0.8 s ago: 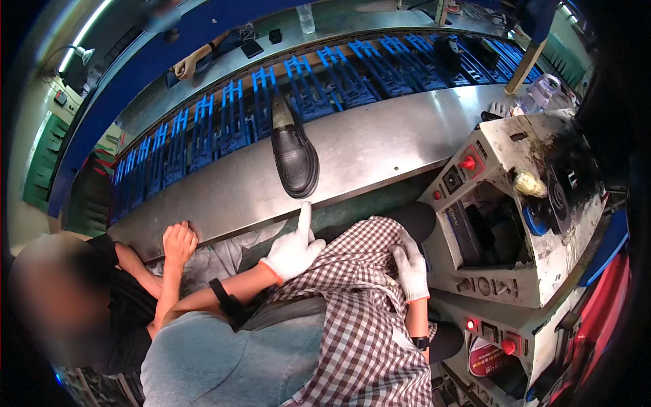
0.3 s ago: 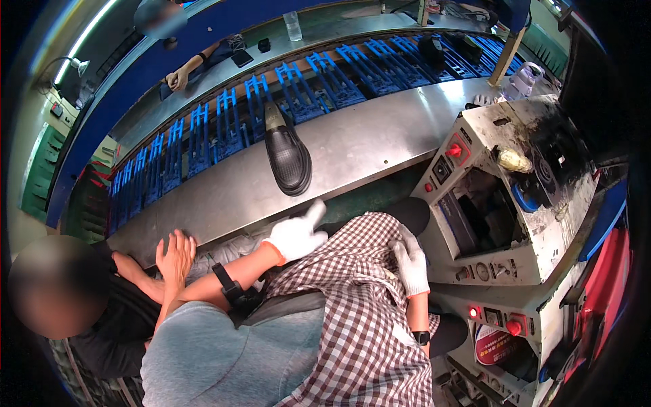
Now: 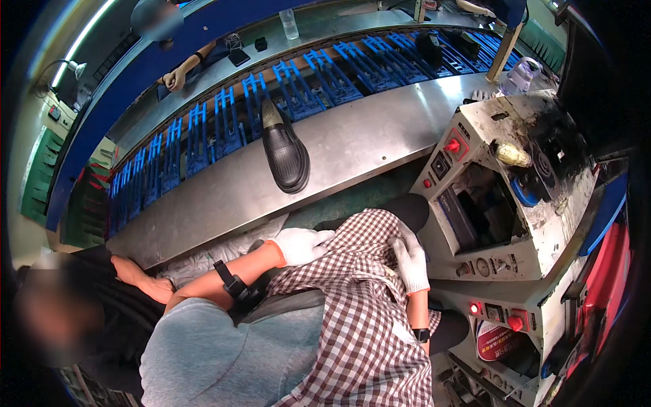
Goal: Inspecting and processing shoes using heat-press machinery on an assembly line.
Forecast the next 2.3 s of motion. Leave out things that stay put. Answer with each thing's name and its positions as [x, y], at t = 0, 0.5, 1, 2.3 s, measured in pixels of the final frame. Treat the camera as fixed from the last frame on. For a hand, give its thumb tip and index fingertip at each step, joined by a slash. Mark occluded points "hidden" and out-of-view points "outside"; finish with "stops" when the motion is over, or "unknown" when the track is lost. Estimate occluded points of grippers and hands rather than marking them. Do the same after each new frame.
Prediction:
black leather loafer: [284, 151] [284, 151] [284, 151] [333, 158]
left hand: [326, 250]/[332, 232] [319, 242]/[325, 236] [255, 118]/[253, 125] [352, 195]/[389, 186]
right hand: [396, 242]/[400, 225] [395, 243]/[399, 227] [396, 243]/[399, 226] [393, 216]/[391, 202]

